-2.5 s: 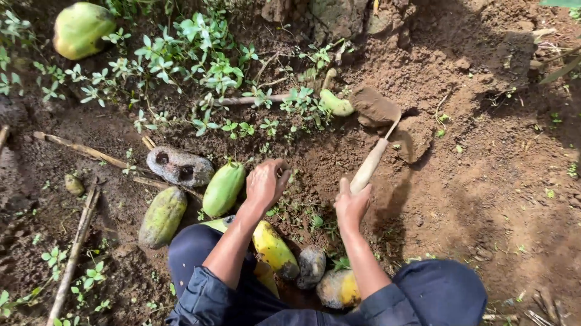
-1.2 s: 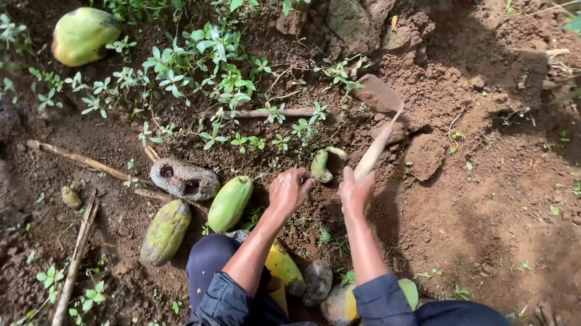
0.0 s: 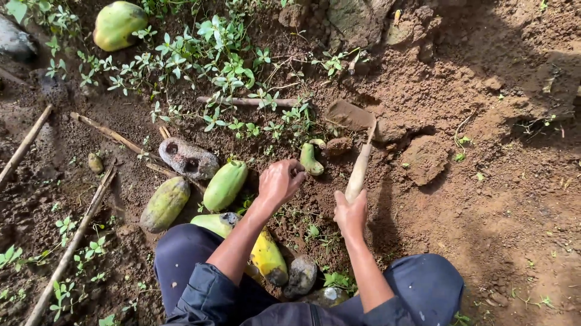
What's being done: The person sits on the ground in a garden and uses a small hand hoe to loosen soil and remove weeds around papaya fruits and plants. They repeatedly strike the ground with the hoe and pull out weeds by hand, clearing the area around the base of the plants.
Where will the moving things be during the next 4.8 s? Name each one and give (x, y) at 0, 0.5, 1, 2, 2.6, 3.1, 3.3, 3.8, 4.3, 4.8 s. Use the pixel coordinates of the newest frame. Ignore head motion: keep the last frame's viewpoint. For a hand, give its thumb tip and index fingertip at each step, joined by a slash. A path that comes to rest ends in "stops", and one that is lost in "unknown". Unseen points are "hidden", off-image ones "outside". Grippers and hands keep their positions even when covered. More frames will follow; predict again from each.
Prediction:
small hand hoe with wooden handle: (366, 150) (362, 153) (361, 176) (384, 145) (354, 187) (345, 168) (333, 183) (329, 170) (323, 162) (296, 164)
small curved green papaya: (310, 160) (310, 160) (306, 159) (252, 211) stops
small brown soil clod: (339, 148) (339, 148) (334, 163) (357, 148) (329, 164) hidden hidden hidden hidden hidden
left hand: (300, 174)/(301, 174) (302, 176)/(303, 175) (308, 180)/(308, 178) (311, 182)/(311, 179) (310, 181)/(308, 177) (300, 188)/(296, 182) (294, 187)/(289, 182) (269, 172)/(261, 161) (267, 177)/(264, 172) (275, 184)/(272, 182)
right hand: (339, 190)/(360, 187) (338, 195)/(348, 193) (340, 217)/(351, 214) (352, 188)/(371, 182) (325, 225)/(336, 222) (322, 211)/(333, 207) (316, 227)/(325, 222) (308, 217)/(326, 208) (301, 207)/(314, 200) (301, 203)/(306, 195)

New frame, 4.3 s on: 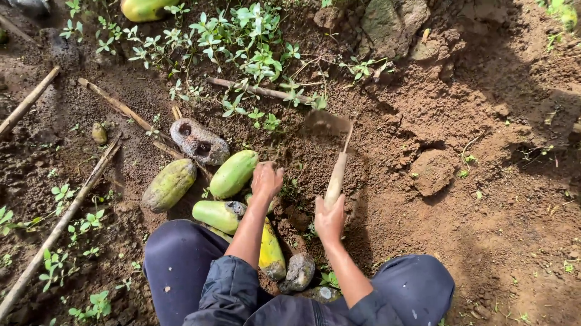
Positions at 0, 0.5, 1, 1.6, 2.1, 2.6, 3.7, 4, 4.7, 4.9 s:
small hand hoe with wooden handle: (341, 158) (312, 158) (320, 182) (306, 159) (329, 208) (383, 191) (366, 102) (374, 78) (348, 126) (366, 133)
left hand: (277, 168)/(274, 164) (284, 177)/(279, 175) (289, 193)/(285, 193) (291, 200)/(290, 201) (302, 210)/(293, 210) (344, 200)/(341, 203) (334, 150)/(333, 154) (330, 152)/(330, 157) stops
right hand: (315, 200)/(327, 195) (313, 197)/(317, 190) (330, 223)/(330, 214) (317, 207)/(318, 199) (341, 255)/(346, 246) (366, 238)/(376, 237) (346, 143)/(360, 137) (341, 123)/(353, 121) (332, 174)/(341, 168) (335, 179)/(347, 173)

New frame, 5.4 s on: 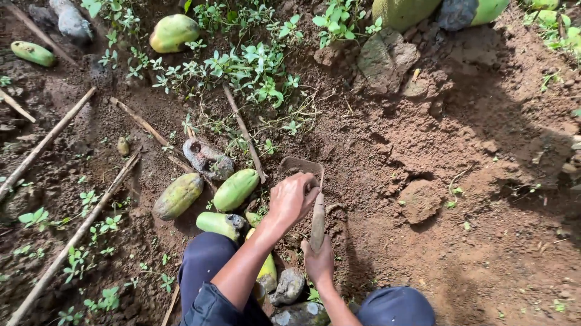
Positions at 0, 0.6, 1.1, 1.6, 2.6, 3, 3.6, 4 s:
small hand hoe with wooden handle: (320, 199) (335, 182) (335, 146) (321, 126) (308, 63) (353, 57) (330, 74) (320, 67)
leafy green weed clump: (337, 23) (337, 23) (337, 23) (337, 23) (337, 23) (337, 23) (341, 14) (300, 49)
left hand: (317, 184)/(314, 187) (271, 212)/(268, 210) (169, 198)/(173, 208) (92, 133)/(102, 141) (169, 10)/(170, 17) (224, 58)/(232, 52) (237, 69)/(248, 59) (237, 68)/(248, 60)
right hand: (303, 242)/(318, 228) (307, 250)/(322, 244) (284, 234)/(306, 236) (269, 195)/(285, 203) (251, 65)/(257, 80) (302, 64)/(316, 80) (284, 85)/(296, 95) (280, 81)/(294, 91)

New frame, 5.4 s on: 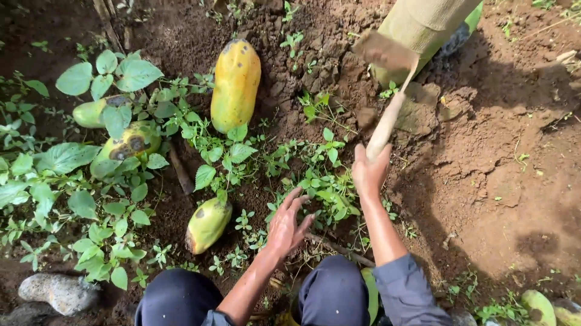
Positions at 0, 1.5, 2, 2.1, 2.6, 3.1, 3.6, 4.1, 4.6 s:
small hand hoe with wooden handle: (399, 99) (387, 155) (375, 161) (367, 180) (359, 194) (361, 200) (368, 182) (382, 172) (365, 165)
leafy green weed clump: (332, 192) (332, 192) (332, 192) (332, 192) (340, 205) (343, 215) (333, 213) (327, 212) (323, 216)
left hand: (311, 213)/(309, 195) (316, 225)/(315, 208) (331, 227)/(336, 213) (334, 226)/(336, 210) (330, 230)/(332, 207) (343, 226)/(347, 200) (315, 223)/(322, 223) (299, 234)/(313, 222) (304, 226)/(310, 226)
right hand: (356, 147)/(381, 143) (359, 199)/(366, 196) (355, 212)/(361, 206) (350, 224)/(356, 219) (345, 236)/(354, 232) (345, 246)/(352, 243) (343, 226)/(359, 221) (348, 214)/(358, 213) (343, 211)/(355, 205)

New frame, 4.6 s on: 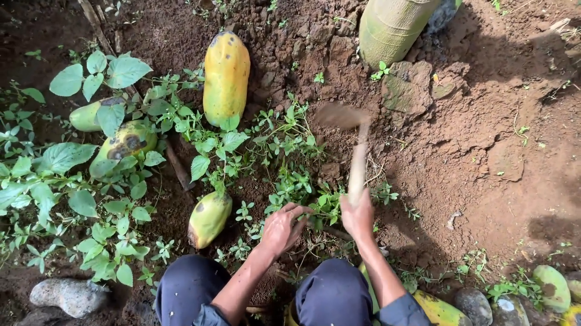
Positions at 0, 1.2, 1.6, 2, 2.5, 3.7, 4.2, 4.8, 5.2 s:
small hand hoe with wooden handle: (360, 150) (346, 141) (324, 136) (319, 139) (312, 158) (337, 143) (338, 154) (336, 171) (341, 197)
leafy green weed clump: (322, 205) (299, 199) (299, 199) (299, 199) (299, 199) (299, 199) (299, 199) (299, 199) (314, 204)
left hand: (303, 216)/(310, 216) (293, 220)/(297, 212) (295, 221)/(297, 210) (295, 220)/(298, 210) (293, 219)/(294, 209) (293, 223)/(295, 210) (293, 225)/(294, 211) (294, 221)/(295, 208) (296, 220)/(298, 205)
right hand: (341, 198)/(354, 192) (332, 192)/(341, 186) (321, 186)/(330, 179) (317, 192)/(326, 184) (318, 208)/(326, 197) (325, 198)/(334, 190) (329, 201)/(337, 196) (326, 223)/(336, 213) (338, 247)/(348, 244)

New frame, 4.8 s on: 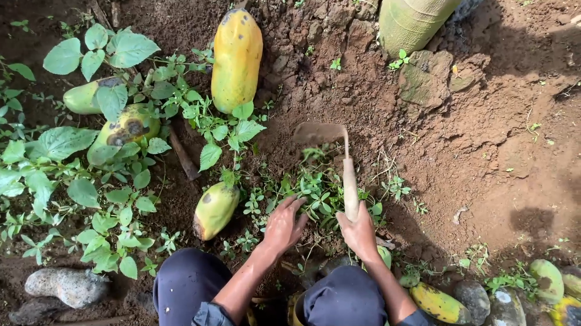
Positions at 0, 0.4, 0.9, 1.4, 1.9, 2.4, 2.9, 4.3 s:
small hand hoe with wooden handle: (349, 164) (351, 190) (386, 175) (405, 177) (424, 184) (401, 186) (414, 209) (390, 251)
leafy green weed clump: (320, 195) (327, 197) (335, 203) (335, 203) (335, 203) (335, 203) (332, 212) (311, 224)
left hand: (303, 214)/(304, 200) (306, 213)/(308, 198) (308, 215)/(311, 199) (308, 215)/(312, 198) (311, 218)/(316, 199) (312, 221)/(318, 200) (322, 205)/(313, 168) (301, 243)/(306, 239)
right hand: (338, 217)/(347, 207) (348, 241)/(357, 238) (357, 217)/(365, 213) (371, 215)/(376, 215) (383, 216)/(387, 214) (374, 222)/(377, 222) (377, 247)/(384, 249) (375, 278)/(385, 278)

